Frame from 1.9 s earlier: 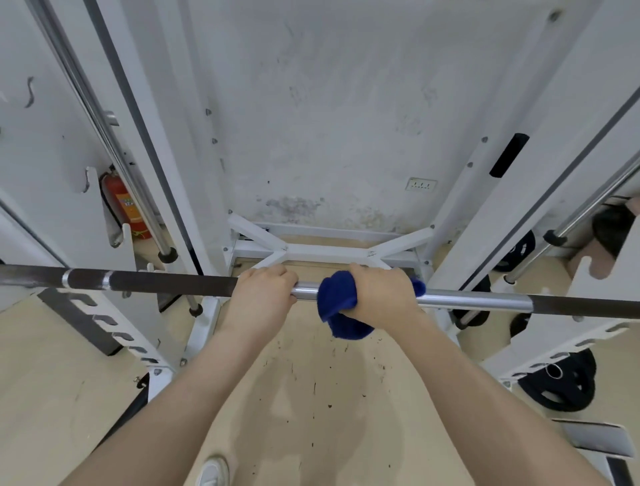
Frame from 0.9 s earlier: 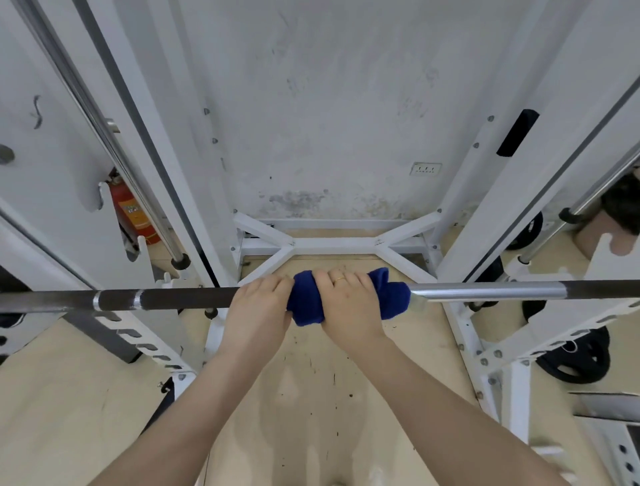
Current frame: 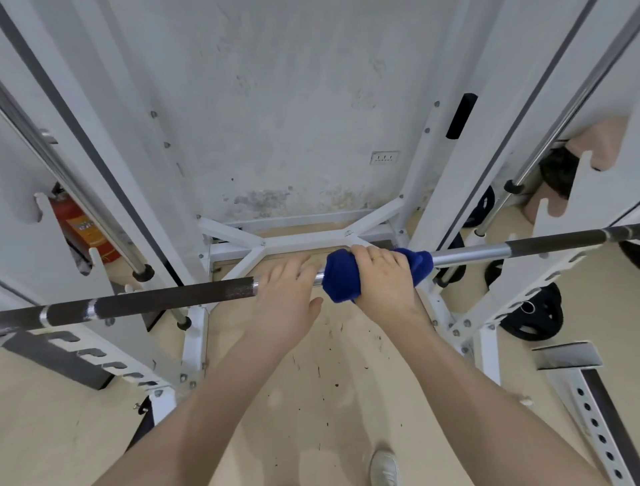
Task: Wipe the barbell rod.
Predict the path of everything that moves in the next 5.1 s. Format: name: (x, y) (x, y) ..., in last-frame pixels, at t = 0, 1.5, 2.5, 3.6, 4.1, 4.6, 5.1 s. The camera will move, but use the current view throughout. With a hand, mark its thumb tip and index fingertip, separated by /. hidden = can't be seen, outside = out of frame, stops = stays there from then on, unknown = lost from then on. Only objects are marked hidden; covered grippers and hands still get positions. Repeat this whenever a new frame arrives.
blue cleaning cloth: (365, 273) (418, 265) (461, 272) (476, 257) (500, 255) (461, 263) (493, 262)
left hand: (318, 292)/(319, 258) (371, 268)/(352, 242) (411, 261)/(401, 251) stops
right hand: (358, 285)/(353, 256) (416, 277)/(401, 252) (449, 274)/(442, 264) (468, 269)/(463, 249) (491, 271)/(492, 241) (460, 281)/(451, 247) (473, 293)/(478, 237)

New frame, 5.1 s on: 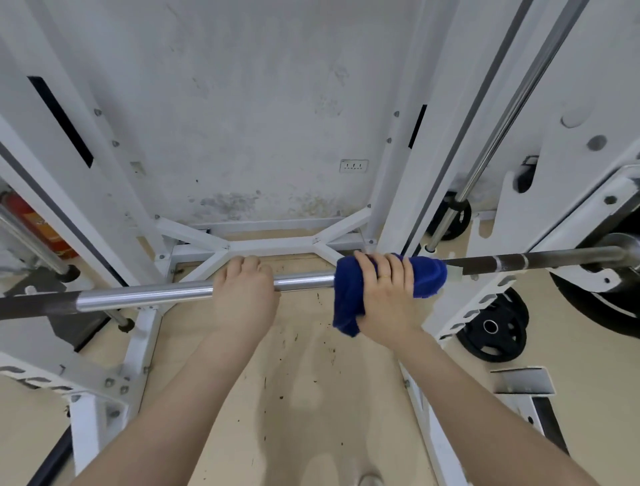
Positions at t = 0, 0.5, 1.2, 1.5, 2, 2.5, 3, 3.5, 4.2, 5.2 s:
blue cleaning cloth: (375, 286) (388, 285) (380, 282) (429, 272) (428, 275) (510, 272) (523, 267) (525, 273) (382, 303) (478, 283)
left hand: (272, 284)/(264, 270) (359, 278)/(363, 250) (356, 273)/(357, 265) (363, 276)/(359, 259) (404, 279)/(400, 238) (437, 287)/(438, 258) (427, 288)/(430, 270) (440, 276)/(439, 254) (370, 274)/(377, 258) (375, 280)/(379, 260)
right hand: (352, 318)/(362, 258) (402, 290)/(390, 258) (388, 259)/(393, 263) (449, 248)/(453, 248) (426, 279)/(414, 258) (527, 262)/(522, 242) (535, 295)/(524, 254) (539, 255)/(528, 226) (385, 296)/(376, 279) (492, 281)/(477, 264)

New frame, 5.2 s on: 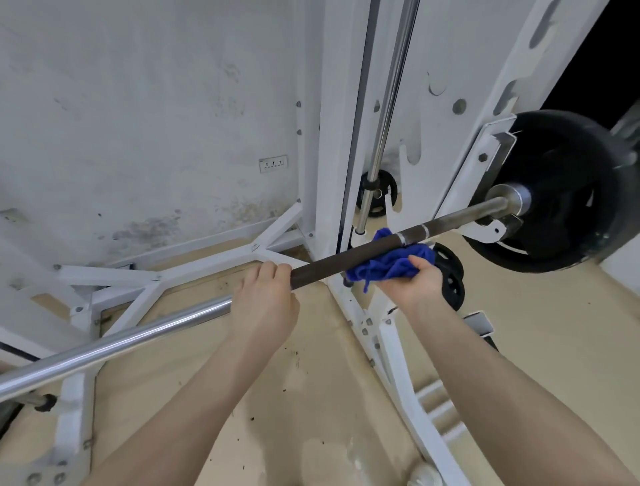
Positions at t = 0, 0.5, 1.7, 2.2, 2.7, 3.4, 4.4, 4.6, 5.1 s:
blue cleaning cloth: (390, 263) (406, 256) (443, 219) (460, 210) (499, 197) (501, 200) (581, 167) (580, 167) (573, 169)
left hand: (284, 290)/(287, 266) (394, 250)/(394, 223) (419, 239)/(412, 231) (434, 229)/(416, 228) (452, 227)/(453, 214) (463, 215)/(452, 208) outside/(608, 117) (635, 173)/(608, 117) outside/(608, 115)
right hand: (401, 258)/(386, 244) (402, 250)/(381, 250) (456, 228)/(430, 212) (464, 213)/(450, 202) (511, 204)/(495, 195) (513, 195)/(499, 187) (577, 182)/(557, 166) (587, 211)/(558, 184) (578, 174)/(561, 173)

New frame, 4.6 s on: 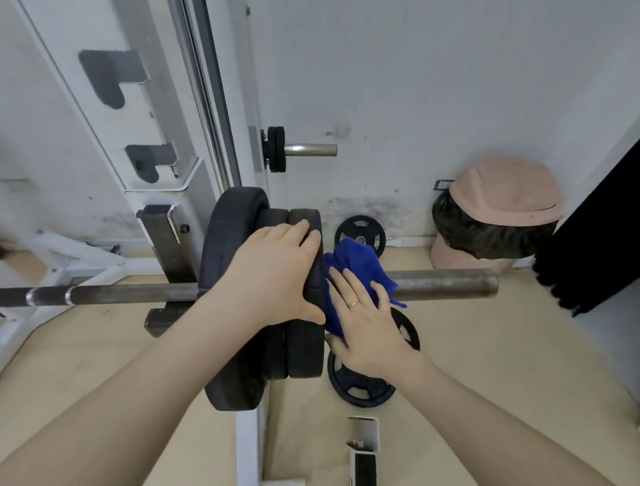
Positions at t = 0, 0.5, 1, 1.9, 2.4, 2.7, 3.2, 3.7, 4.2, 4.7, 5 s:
blue cleaning cloth: (358, 277) (346, 276) (370, 275) (431, 277) (453, 277) (468, 271) (463, 277) (353, 280) (372, 269) (375, 275) (423, 271)
left hand: (330, 309)/(326, 218) (361, 304)/(330, 215) (350, 300)/(328, 213) (413, 298)/(405, 253) (408, 285)/(407, 268) (410, 284)/(406, 264) (385, 268)/(399, 226) (330, 315)/(328, 216) (311, 319)/(322, 224) (310, 325)/(321, 228) (330, 322)/(317, 230)
right hand: (328, 340)/(327, 289) (338, 285)/(336, 276) (346, 283)/(343, 271) (434, 278)/(417, 262) (453, 270)/(443, 261) (474, 270)/(468, 263) (450, 273)/(446, 266) (347, 302)/(337, 272) (324, 283)/(326, 265) (332, 294)/(334, 262) (415, 286)/(409, 256)

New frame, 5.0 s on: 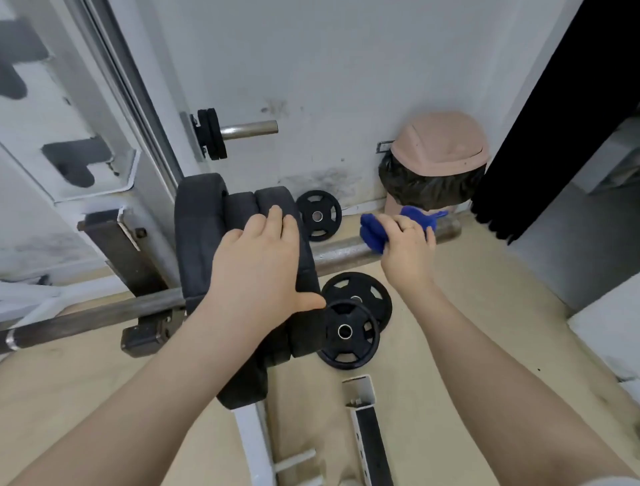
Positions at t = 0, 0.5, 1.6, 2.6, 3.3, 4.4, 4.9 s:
blue cleaning cloth: (395, 227) (400, 230) (437, 258) (359, 243) (339, 246) (414, 263) (361, 276)
left hand: (327, 293)/(293, 206) (370, 259)/(361, 224) (339, 257)/(344, 232) (325, 253)/(287, 197) (318, 249)/(284, 203) (330, 273)/(326, 232) (359, 257)/(352, 236)
right hand: (391, 244)/(380, 216) (412, 252)/(393, 225) (448, 252)/(438, 241) (333, 245)/(337, 218) (343, 270)/(327, 247) (414, 256)/(409, 242) (352, 281)/(331, 275)

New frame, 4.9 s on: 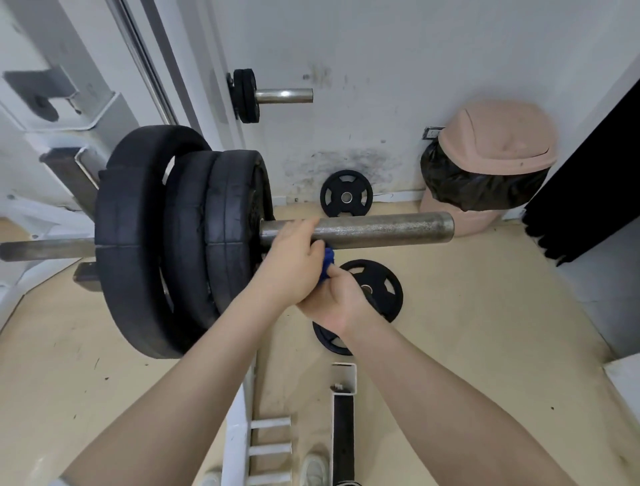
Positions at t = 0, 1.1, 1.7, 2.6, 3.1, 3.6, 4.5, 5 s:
blue cleaning cloth: (327, 261) outside outside outside outside outside outside outside
left hand: (316, 239)/(319, 215) outside outside outside outside outside outside outside
right hand: (317, 264)/(295, 253) outside outside outside outside outside outside outside

